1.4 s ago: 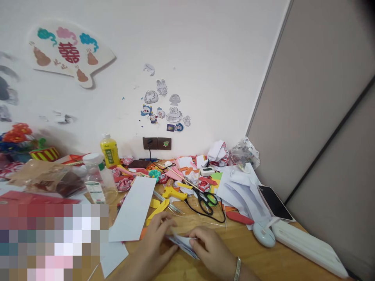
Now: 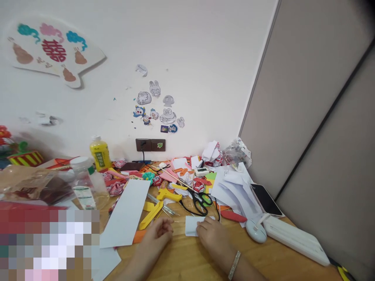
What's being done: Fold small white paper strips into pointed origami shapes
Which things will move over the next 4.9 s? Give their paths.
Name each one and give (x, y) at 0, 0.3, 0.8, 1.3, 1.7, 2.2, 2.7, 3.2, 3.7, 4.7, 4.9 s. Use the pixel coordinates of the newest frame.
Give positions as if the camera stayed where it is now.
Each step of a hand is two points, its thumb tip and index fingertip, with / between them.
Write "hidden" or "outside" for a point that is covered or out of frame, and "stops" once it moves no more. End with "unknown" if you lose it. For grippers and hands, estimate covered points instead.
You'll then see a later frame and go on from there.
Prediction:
folded white paper strip: hidden (185, 212) (168, 231) (171, 236) (171, 238) (171, 238) (173, 236) (179, 225) (180, 226) (188, 224) (190, 221)
left hand: (173, 231)/(174, 223) (178, 227)/(179, 219) (175, 224)/(177, 216) (181, 229)/(182, 224) (180, 229)/(180, 227) (178, 226)/(181, 229) (179, 226)/(180, 238) (180, 229)/(173, 246) (182, 231)/(172, 247) (186, 229)/(186, 223) (188, 224)/(189, 215)
right hand: (200, 230)/(198, 236) (192, 212)/(188, 217) (174, 218)/(170, 224) (174, 219)/(175, 224) (174, 219)/(177, 225) (173, 219)/(177, 225) (176, 216)/(180, 223) (182, 207)/(186, 215) (176, 213)/(175, 222) (189, 197)/(186, 209) (186, 199)/(183, 211)

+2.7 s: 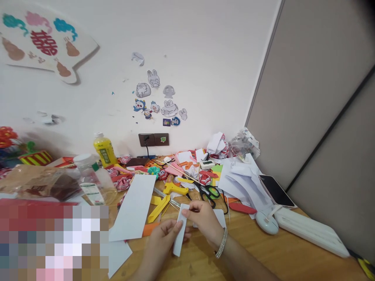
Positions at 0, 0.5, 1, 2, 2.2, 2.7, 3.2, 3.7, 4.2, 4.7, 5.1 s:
folded white paper strip: (180, 229) (187, 218) (187, 220) (196, 217) (197, 214) (193, 213) (188, 217) (188, 222) (187, 222) (189, 227) (189, 228)
left hand: (187, 220)/(188, 231) (188, 223)/(181, 239) (190, 225)/(181, 240) (194, 223)/(194, 216) (196, 217)/(196, 208) (197, 209)/(197, 206) (192, 206)/(193, 210) (190, 205)/(194, 213) (190, 207)/(191, 216) (192, 207)/(193, 218) (193, 208)/(191, 221)
right hand: (183, 210)/(188, 216) (189, 201)/(193, 209) (182, 207)/(182, 216) (196, 191)/(193, 202) (192, 193)/(190, 204) (190, 200)/(186, 199) (194, 195)/(191, 207) (190, 203)/(189, 203) (190, 205)/(188, 205) stops

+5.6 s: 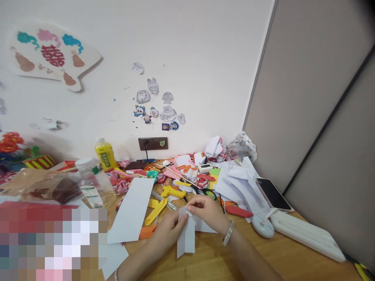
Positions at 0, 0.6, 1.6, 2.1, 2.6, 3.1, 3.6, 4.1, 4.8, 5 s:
folded white paper strip: (186, 232) (187, 233) (189, 234) (185, 199) (182, 196) (183, 195) (183, 196) (182, 196) (180, 211) (181, 214)
left hand: (189, 213)/(189, 225) (190, 215)/(189, 225) (183, 206)/(182, 217) (177, 199)/(177, 200) (181, 203)/(181, 210) (185, 205)/(184, 207) (188, 211)/(185, 210) (187, 209)/(182, 211) (181, 202)/(180, 204) (181, 204)/(180, 205)
right hand: (187, 207)/(186, 211) (188, 208)/(187, 211) (190, 210)/(183, 207) (184, 211)/(178, 211) (181, 212)/(182, 214) (187, 207)/(186, 208) (187, 208)/(186, 202) (186, 209)/(186, 193) (189, 207)/(185, 199) (186, 207)/(184, 199)

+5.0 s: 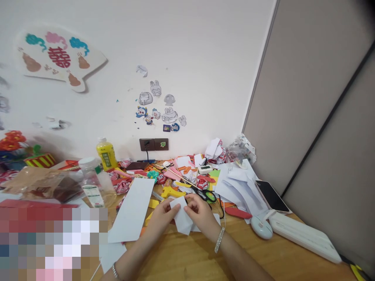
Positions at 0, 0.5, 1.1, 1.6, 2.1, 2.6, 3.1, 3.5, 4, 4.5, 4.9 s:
folded white paper strip: (182, 215) (186, 222) (187, 222) (188, 222) (187, 222) (184, 201) (182, 197) (183, 196) (184, 197) (181, 196) (181, 196)
left hand: (182, 204)/(180, 205) (182, 203)/(182, 213) (184, 205)/(183, 214) (184, 208)/(182, 215) (181, 208)/(180, 217) (178, 203)/(178, 208) (183, 205)/(181, 205) unknown
right hand: (187, 207)/(184, 199) (187, 208)/(182, 209) (184, 208)/(184, 210) (186, 208)/(184, 212) (186, 208)/(185, 212) (186, 208)/(181, 207) (183, 211)/(180, 212) (185, 208)/(184, 208) (187, 207)/(186, 207) (186, 207)/(185, 205) (185, 208)/(185, 203)

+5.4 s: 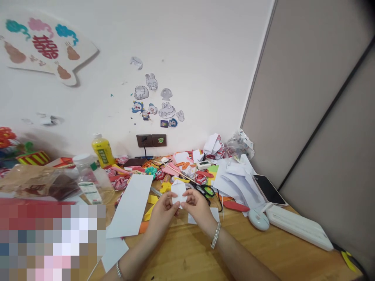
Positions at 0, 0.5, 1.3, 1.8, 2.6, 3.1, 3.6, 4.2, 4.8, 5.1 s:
folded white paper strip: (179, 193) (177, 194) (179, 194) (180, 191) (182, 201) (184, 203) (182, 206) (182, 206) (182, 207) (183, 212)
left hand: (181, 201)/(178, 198) (181, 200)/(178, 194) (181, 200)/(179, 196) (174, 193)/(163, 179) (177, 198)/(179, 193) (180, 197)/(178, 202) (182, 200)/(179, 205) (184, 204)/(181, 203) (181, 199)/(179, 206) (183, 203)/(179, 213)
right hand: (182, 204)/(184, 196) (180, 205)/(180, 196) (185, 198)/(185, 190) (185, 202)/(185, 187) (192, 195)/(189, 192) (192, 196)/(188, 196) (187, 202)/(185, 204) (187, 202)/(188, 205) (186, 203)/(187, 206) (183, 207)/(184, 211)

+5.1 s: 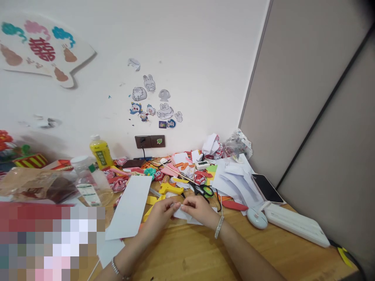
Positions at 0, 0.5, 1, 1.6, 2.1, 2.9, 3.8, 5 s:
folded white paper strip: (182, 212) (183, 214) (185, 214) (184, 210) (177, 195) (180, 200) (181, 205) (182, 204)
left hand: (181, 203)/(178, 213) (181, 205)/(178, 215) (181, 205)/(177, 213) (182, 210)/(178, 216) (176, 195)/(173, 198) (174, 198)/(176, 195) (180, 201)/(177, 207) (179, 199)/(175, 208)
right hand: (182, 207)/(183, 211) (184, 209)/(183, 213) (188, 207)/(185, 208) (189, 195)/(186, 191) (183, 200)/(185, 202) (190, 196)/(184, 193) (185, 202)/(183, 207) (187, 201)/(186, 206)

